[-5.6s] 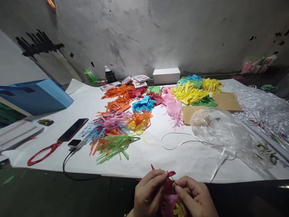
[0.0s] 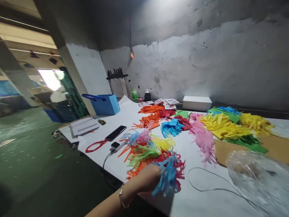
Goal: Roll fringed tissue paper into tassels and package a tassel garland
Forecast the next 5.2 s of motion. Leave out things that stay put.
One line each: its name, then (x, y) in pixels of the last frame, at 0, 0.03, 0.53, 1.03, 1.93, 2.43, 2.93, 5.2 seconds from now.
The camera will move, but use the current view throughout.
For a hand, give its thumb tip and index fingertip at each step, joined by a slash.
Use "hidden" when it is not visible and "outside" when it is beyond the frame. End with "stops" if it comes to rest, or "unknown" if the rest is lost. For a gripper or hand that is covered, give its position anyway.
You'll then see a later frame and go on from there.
blue paper tassel: hidden hidden (165, 147) (192, 207) outside (188, 216) (188, 213) outside

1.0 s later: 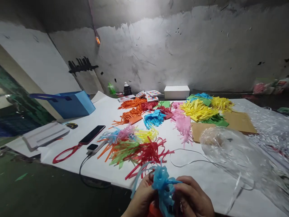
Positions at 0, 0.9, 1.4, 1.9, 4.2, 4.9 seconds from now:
orange paper tassel: (154, 211) outside (162, 198) (168, 214) outside (167, 215)
blue paper tassel: (163, 186) outside (162, 196) (162, 193) (175, 214) (176, 213)
left hand: (168, 182)/(165, 184) (172, 195)/(172, 197) (169, 197)/(168, 201) (171, 201)/(175, 207) (173, 189)/(171, 204) (171, 202)/(170, 208)
right hand: (180, 195)/(172, 192) (183, 207)/(176, 199) unknown

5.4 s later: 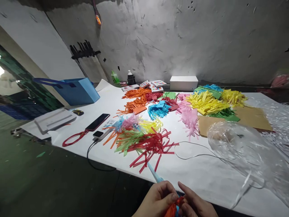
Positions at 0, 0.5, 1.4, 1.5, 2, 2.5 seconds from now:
orange paper tassel: (173, 209) outside outside outside outside outside
blue paper tassel: (178, 206) (180, 208) (182, 211) (182, 210) (184, 211) (185, 210)
left hand: (177, 196)/(175, 199) (181, 202)/(180, 207) (182, 201)/(179, 208) (182, 200)/(179, 204) (182, 198)/(179, 202) (179, 203)/(181, 207)

